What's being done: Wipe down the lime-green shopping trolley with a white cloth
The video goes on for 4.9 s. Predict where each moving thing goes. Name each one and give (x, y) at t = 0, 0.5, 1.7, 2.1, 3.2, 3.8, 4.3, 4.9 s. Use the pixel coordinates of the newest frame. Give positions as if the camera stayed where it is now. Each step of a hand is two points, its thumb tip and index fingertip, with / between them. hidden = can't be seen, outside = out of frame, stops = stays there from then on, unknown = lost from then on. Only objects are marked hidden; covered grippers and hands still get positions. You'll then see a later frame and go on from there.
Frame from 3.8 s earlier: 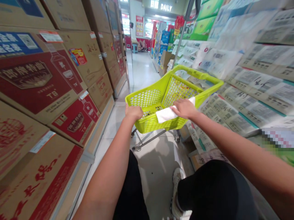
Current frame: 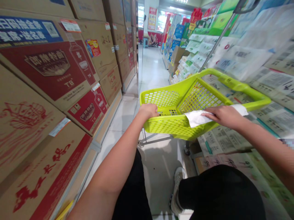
lime-green shopping trolley: (193, 106) (193, 106) (191, 104) (192, 105) (186, 106) (179, 107) (170, 103) (164, 103)
white cloth: (212, 116) (175, 119) (183, 117) (173, 122) (210, 117) (214, 111) (186, 107) (168, 130)
left hand: (158, 114)/(154, 113) (156, 114)/(154, 113) (159, 105)/(156, 111) (158, 106)/(155, 111) (154, 107)/(151, 111) unknown
right hand: (204, 115)/(204, 115) (163, 118)/(166, 119) (170, 118)/(176, 117) (166, 120)/(172, 118) (201, 112)/(204, 115) (207, 105)/(206, 101) (187, 111)/(184, 107) (171, 149)/(167, 137)

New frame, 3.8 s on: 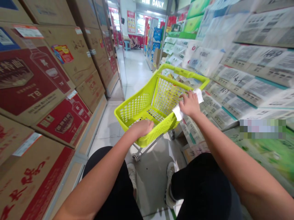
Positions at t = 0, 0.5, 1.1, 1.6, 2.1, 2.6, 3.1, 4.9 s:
lime-green shopping trolley: (158, 105) (148, 103) (142, 103) (148, 100) (152, 98) (151, 98) (153, 100) (144, 97)
white cloth: (187, 105) (163, 105) (146, 128) (162, 123) (160, 126) (147, 131) (151, 133) (147, 134)
right hand: (180, 101)/(180, 97) (164, 108)/(162, 105) (149, 145)/(146, 134) (161, 132)/(162, 130) (154, 129)/(160, 127) (142, 129)/(149, 127) (142, 132)/(148, 130) (142, 134)/(146, 133)

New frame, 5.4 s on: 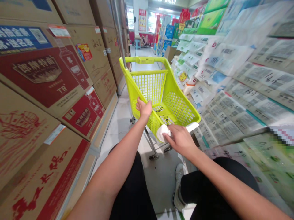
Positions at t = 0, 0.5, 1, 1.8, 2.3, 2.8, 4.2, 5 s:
lime-green shopping trolley: (158, 98) (161, 99) (168, 100) (171, 100) (166, 99) (165, 100) (162, 100) (167, 101)
white cloth: (174, 131) (189, 125) (190, 117) (189, 118) (183, 117) (198, 123) (182, 119) (177, 116)
left hand: (150, 102)/(139, 98) (160, 108)/(152, 106) (161, 104)/(161, 107) (165, 107)/(168, 99) (158, 107)/(161, 99) (163, 103)/(163, 95) (154, 98)/(155, 89) (160, 99)/(161, 100)
right hand: (164, 133)/(167, 132) (170, 115)/(172, 118) (179, 115)/(183, 107) (191, 131)/(194, 118) (167, 110)/(175, 111) (187, 116)/(192, 118) (168, 110)/(172, 111) (166, 101)/(166, 108)

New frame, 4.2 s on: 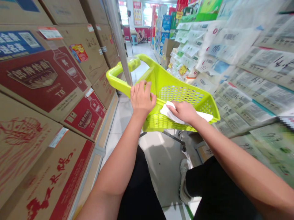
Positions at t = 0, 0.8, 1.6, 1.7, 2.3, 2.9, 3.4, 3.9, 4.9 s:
white cloth: (183, 114) (177, 112) (193, 118) (187, 115) (185, 117) (168, 112) (188, 120) (169, 115) (171, 114)
left hand: (152, 95)/(152, 85) (158, 95)/(159, 96) (154, 94)/(154, 96) (156, 95)/(155, 96) (153, 97)/(151, 98) (147, 94)/(148, 95) (144, 92)/(146, 95) (144, 93)/(145, 97) (147, 93)/(149, 98)
right hand: (167, 107)/(172, 107) (165, 97)/(165, 104) (189, 107)/(191, 114) (181, 105)/(184, 111) (183, 107)/(188, 117) (165, 106)/(170, 112) (183, 113)/(183, 122) (163, 108)/(163, 117) (158, 105)/(159, 111)

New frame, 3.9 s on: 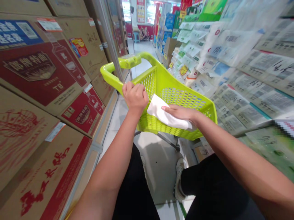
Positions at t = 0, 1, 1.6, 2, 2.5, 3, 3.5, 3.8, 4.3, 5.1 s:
lime-green shopping trolley: (158, 99) (162, 99) (160, 98) (159, 96) (162, 97) (166, 99) (161, 96) (162, 95) (157, 95) (160, 94)
white cloth: (168, 114) (169, 113) (203, 128) (175, 112) (164, 108) (196, 125) (202, 123) (180, 114) (178, 117) (190, 117)
left hand: (144, 91)/(144, 94) (147, 91)/(148, 96) (145, 91)/(145, 95) (147, 90)/(149, 96) (150, 92)/(150, 98) (151, 93)/(151, 98) (149, 91)/(149, 97) (150, 91)/(151, 97) (142, 91)/(141, 96) (147, 92)/(148, 96)
right hand: (161, 107)/(162, 116) (157, 103)/(158, 110) (195, 122)/(195, 129) (166, 107)/(171, 113) (155, 101)/(159, 109) (190, 120)/(194, 125) (202, 122)/(208, 129) (179, 110)/(184, 116) (175, 114)/(180, 119) (179, 112)/(183, 116)

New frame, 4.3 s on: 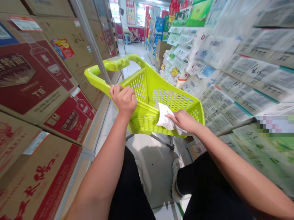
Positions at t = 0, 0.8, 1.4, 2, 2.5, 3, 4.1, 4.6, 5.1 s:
lime-green shopping trolley: (147, 98) (150, 97) (154, 101) (159, 103) (155, 102) stops
white cloth: (169, 119) (181, 118) (162, 111) (144, 105) (175, 116) (152, 108) (148, 108) (179, 115) (152, 107)
left hand: (132, 94)/(131, 100) (137, 96)/(138, 100) (103, 90)/(107, 90) (118, 91)/(124, 94) (111, 88)/(118, 91) (119, 90)/(123, 92) (111, 88)/(118, 92) (111, 86)/(118, 89) (116, 88)/(127, 89)
right hand: (166, 116)/(171, 120) (170, 114)/(174, 118) (156, 108)/(157, 111) (133, 97)/(144, 105) (164, 109)/(169, 118) (133, 99)/(147, 108) (134, 99)/(142, 109) (171, 114)/(179, 120) (140, 103)/(147, 107)

